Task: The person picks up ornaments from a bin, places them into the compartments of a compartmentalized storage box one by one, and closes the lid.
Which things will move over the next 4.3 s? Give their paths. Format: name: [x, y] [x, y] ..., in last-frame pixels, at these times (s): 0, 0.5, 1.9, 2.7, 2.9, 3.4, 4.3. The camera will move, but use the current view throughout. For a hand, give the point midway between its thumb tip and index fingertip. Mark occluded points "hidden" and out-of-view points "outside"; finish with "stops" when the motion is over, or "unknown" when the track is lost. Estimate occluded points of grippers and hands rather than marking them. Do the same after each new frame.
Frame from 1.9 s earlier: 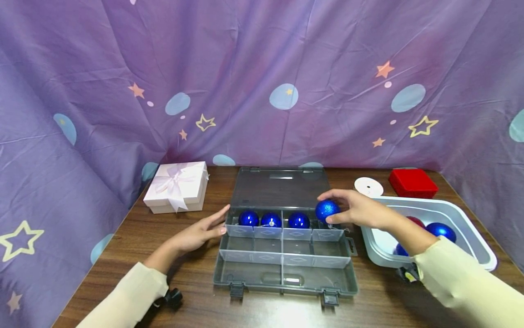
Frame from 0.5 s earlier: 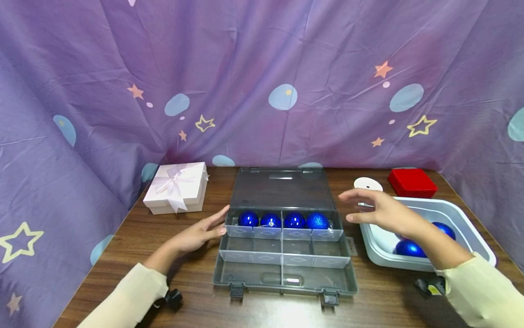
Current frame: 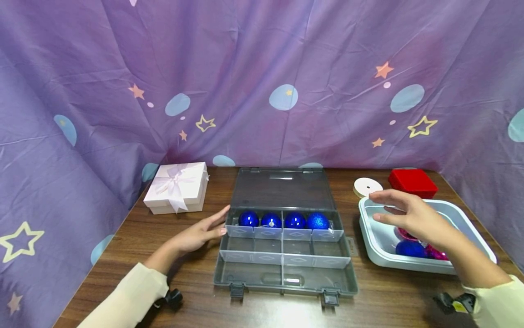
shiny pink ball ornament: [407, 233] [407, 233] [400, 226] [403, 220] [402, 218] [393, 210] [346, 205]
right hand: [375, 205] [396, 213] [393, 224] [397, 217] [396, 215] [386, 207] [341, 204]

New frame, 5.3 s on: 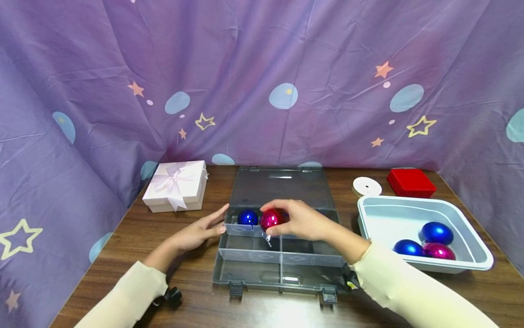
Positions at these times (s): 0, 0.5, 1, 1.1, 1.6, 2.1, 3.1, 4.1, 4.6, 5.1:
shiny pink ball ornament: [273, 220] [249, 226] [242, 230] [242, 230] [237, 241] stops
right hand: [270, 220] [248, 225] [242, 230] [242, 230] [245, 228] [259, 221] [315, 214] [383, 218] [397, 234] [400, 240]

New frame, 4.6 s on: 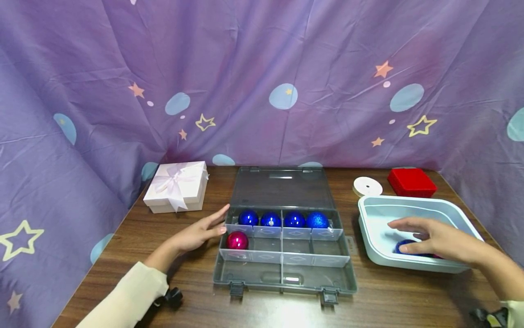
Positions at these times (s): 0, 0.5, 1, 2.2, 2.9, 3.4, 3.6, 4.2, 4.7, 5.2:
matte blue ball ornament: [407, 246] [406, 247] [405, 247] [397, 230] [368, 213] [333, 214] [320, 216] [280, 228] [269, 235] [270, 237]
right hand: [398, 234] [401, 240] [401, 241] [396, 220] [369, 205] [334, 207] [321, 208] [282, 219] [270, 227] [271, 229]

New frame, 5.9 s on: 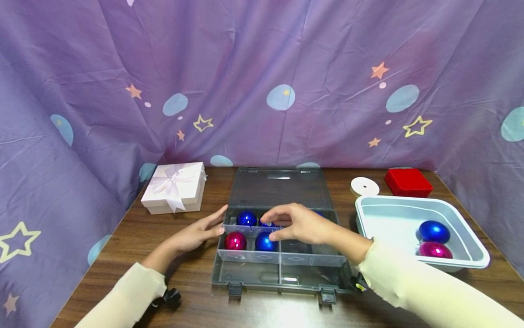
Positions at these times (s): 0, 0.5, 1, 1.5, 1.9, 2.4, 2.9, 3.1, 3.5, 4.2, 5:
matte dark blue ball ornament: [434, 233] [434, 233] [434, 233] [434, 233] [434, 233] [434, 233] [430, 232] [421, 231] [413, 227] [410, 228] [398, 217]
right hand: [273, 227] [292, 220] [323, 215] [355, 211] [388, 210] [415, 212] [418, 214] [416, 216] [410, 219] [404, 223] [395, 212]

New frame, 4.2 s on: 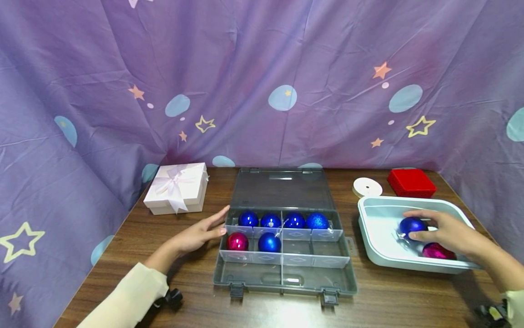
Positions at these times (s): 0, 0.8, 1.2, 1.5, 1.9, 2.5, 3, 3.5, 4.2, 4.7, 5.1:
matte dark blue ball ornament: [413, 229] [401, 218] [378, 214] [356, 214] [329, 222] [305, 234] [295, 245] stops
right hand: [407, 224] [398, 213] [376, 208] [354, 210] [328, 218] [306, 232] [307, 234] [322, 226] [369, 211] [400, 214] [416, 221]

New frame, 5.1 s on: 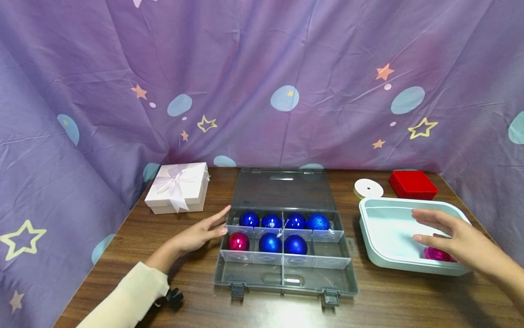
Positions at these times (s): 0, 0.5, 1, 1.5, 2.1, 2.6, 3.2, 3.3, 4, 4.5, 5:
shiny pink ball ornament: [439, 254] [439, 254] [418, 248] [414, 247] [408, 236] [397, 228] [367, 222] [359, 223] [331, 234] [331, 239] [331, 247]
right hand: [417, 223] [418, 235] [412, 242] [406, 243] [403, 232] [394, 225] [362, 220] [355, 221] [329, 231] [330, 235] [331, 223]

